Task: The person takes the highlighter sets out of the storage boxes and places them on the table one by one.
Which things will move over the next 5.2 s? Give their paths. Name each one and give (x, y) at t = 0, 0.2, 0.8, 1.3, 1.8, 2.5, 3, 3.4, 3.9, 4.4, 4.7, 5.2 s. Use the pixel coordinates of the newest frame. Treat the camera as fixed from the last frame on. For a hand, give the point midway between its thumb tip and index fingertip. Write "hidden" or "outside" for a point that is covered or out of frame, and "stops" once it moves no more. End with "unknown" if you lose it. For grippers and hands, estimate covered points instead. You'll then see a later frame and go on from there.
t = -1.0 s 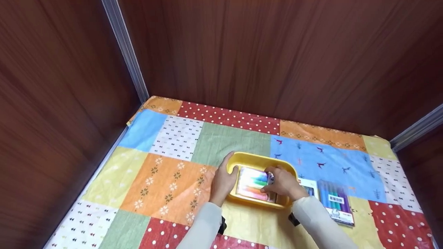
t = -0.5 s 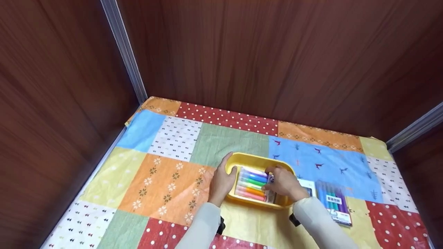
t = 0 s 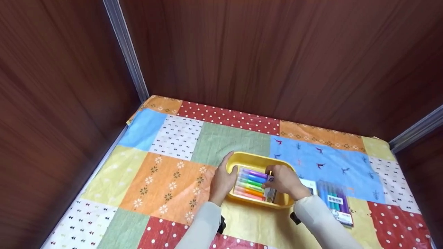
clear pack of rainbow highlighters: (255, 185) (255, 186) (257, 187) (258, 188) (258, 188) (262, 184) (266, 180) (272, 177) (275, 174) (284, 171) (290, 169) (302, 170)
right hand: (267, 178) (268, 180) (269, 184) (268, 186) (270, 185) (275, 182) (278, 179) (283, 176) (287, 172) (296, 172) (303, 170) (315, 170)

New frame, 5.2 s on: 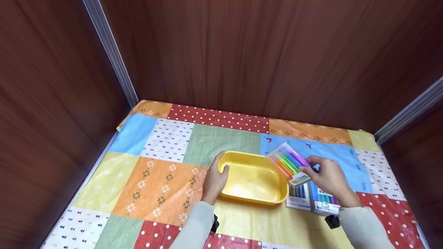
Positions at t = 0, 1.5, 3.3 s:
clear pack of rainbow highlighters: (291, 165) (350, 180) hidden
right hand: (303, 165) (362, 181) unknown

